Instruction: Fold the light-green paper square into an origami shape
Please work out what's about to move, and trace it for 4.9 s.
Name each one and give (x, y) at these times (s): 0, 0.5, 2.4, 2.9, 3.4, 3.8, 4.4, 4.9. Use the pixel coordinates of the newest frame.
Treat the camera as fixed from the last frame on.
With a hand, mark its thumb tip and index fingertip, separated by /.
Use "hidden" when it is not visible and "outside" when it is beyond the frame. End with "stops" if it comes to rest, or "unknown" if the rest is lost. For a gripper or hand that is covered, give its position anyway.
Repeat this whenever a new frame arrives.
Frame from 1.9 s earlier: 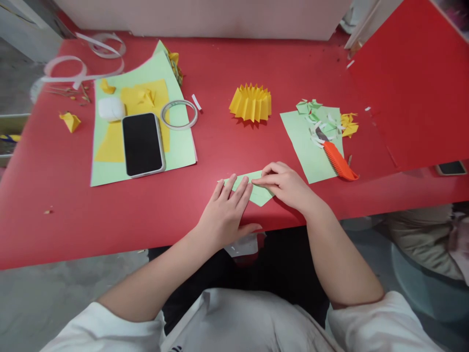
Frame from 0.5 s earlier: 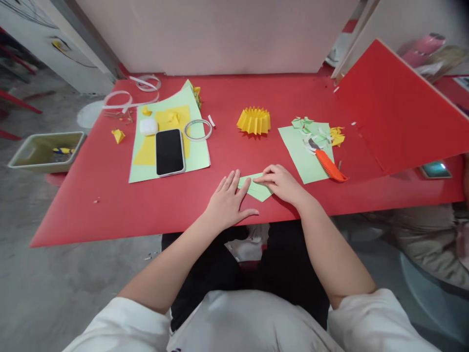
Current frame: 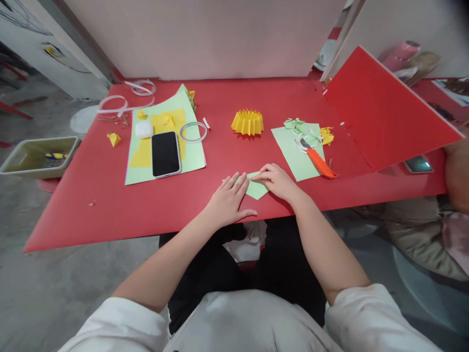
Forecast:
light-green folded origami paper: (254, 185) (254, 185) (243, 184) (243, 185) (240, 187) (241, 193) (237, 196) (237, 197)
right hand: (259, 178)/(250, 179) (270, 183)/(258, 179) (250, 184)/(244, 182) (250, 184)/(245, 182) (249, 188)/(242, 186) (244, 194)/(237, 191) (246, 198)/(237, 192) (245, 200)/(237, 194)

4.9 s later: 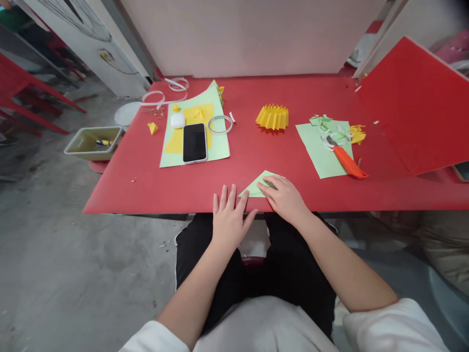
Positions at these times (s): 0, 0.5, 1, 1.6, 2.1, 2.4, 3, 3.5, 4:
light-green folded origami paper: (258, 187) (259, 187) (275, 202) (282, 207) (293, 197) (297, 195) (279, 191) (275, 187) (272, 184)
left hand: (255, 210)/(248, 192) (250, 210)/(241, 192) (259, 221)/(267, 212) (270, 238)/(278, 250) (272, 241)/(281, 248) (267, 239)/(278, 243) (271, 221)/(275, 220) (255, 192)/(252, 181) (285, 211)/(275, 187)
right hand: (266, 191)/(258, 185) (265, 190)/(257, 185) (273, 221)/(264, 225) (273, 220)/(271, 228) (279, 208)/(278, 217) (283, 205)/(280, 210) (269, 204)/(269, 205) (288, 181)/(288, 184) (280, 185)/(274, 181)

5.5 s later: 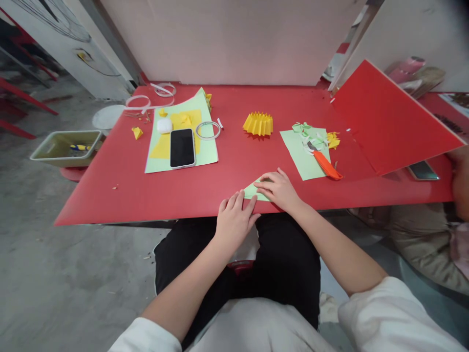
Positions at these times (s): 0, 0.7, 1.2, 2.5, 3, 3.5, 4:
light-green folded origami paper: (256, 192) (259, 193) (253, 193) (261, 211) (260, 223) (251, 217) (244, 211)
left hand: (258, 213)/(255, 196) (271, 210)/(258, 192) (255, 215)/(248, 196) (247, 235)/(220, 206) (253, 229)/(248, 217) (250, 223)/(244, 227) (243, 219)/(238, 227)
right hand: (258, 189)/(254, 185) (260, 192)/(252, 181) (259, 198)/(252, 181) (259, 218)/(271, 191) (262, 223)/(273, 185) (258, 228)/(258, 204) (267, 228)/(262, 221)

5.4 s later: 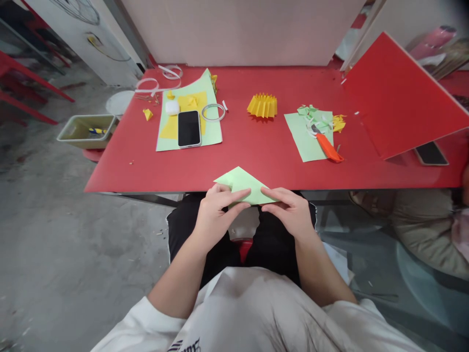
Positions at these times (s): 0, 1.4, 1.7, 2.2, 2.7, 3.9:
light-green folded origami paper: (243, 186) (244, 196) (246, 195) (247, 199) stops
left hand: (247, 204)/(250, 190) (252, 205)/(254, 195) (250, 206)/(253, 197) (250, 210)/(250, 196) (249, 210)/(250, 203) (247, 209)/(247, 200)
right hand: (261, 208)/(262, 189) (258, 208)/(260, 191) (260, 208)/(259, 191) (264, 210)/(262, 194) (268, 211)/(262, 197) (273, 209)/(267, 204)

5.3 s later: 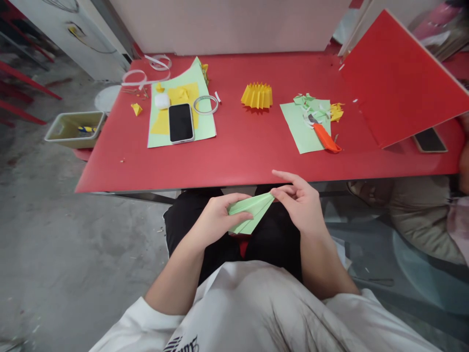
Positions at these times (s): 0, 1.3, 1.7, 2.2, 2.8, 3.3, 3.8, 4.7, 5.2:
light-green folded origami paper: (251, 210) (247, 209) (251, 170) (239, 151) (238, 130) (229, 127) (234, 132) (242, 129) (238, 131)
left hand: (253, 214)/(253, 203) (248, 212)/(245, 186) (231, 189)/(207, 154) (249, 157)/(248, 157) (246, 126)/(243, 128) (239, 128)/(238, 131) (238, 128)/(237, 127) (248, 135)/(249, 134) (246, 136)/(245, 139)
right hand: (273, 189)/(274, 171) (266, 205)/(262, 184) (267, 186)/(266, 185) (249, 174)/(251, 179) (249, 143)/(250, 152) (240, 153)/(243, 160) (250, 147)/(254, 140) (260, 144)/(256, 141) (257, 143)/(255, 140)

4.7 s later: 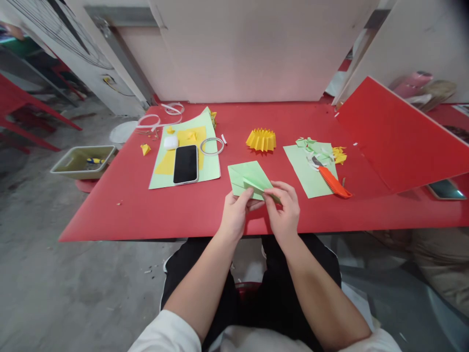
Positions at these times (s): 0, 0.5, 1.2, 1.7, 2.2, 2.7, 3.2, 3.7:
light-green folded origami paper: (249, 180) (245, 180) (241, 182) (241, 181) (248, 179) (249, 196) stops
left hand: (256, 188)/(257, 184) (254, 188)/(252, 187) (242, 180)/(242, 180) (242, 181)/(242, 181) (257, 189)/(257, 191) (250, 203)/(249, 183) (267, 238)/(258, 205) (251, 209)/(240, 189)
right hand: (268, 195)/(264, 192) (265, 194)/(263, 187) (252, 212)/(253, 188) (250, 218)/(248, 201) (251, 209)/(254, 212) (259, 208)/(256, 197) (268, 216)/(260, 213) (271, 225)/(258, 215)

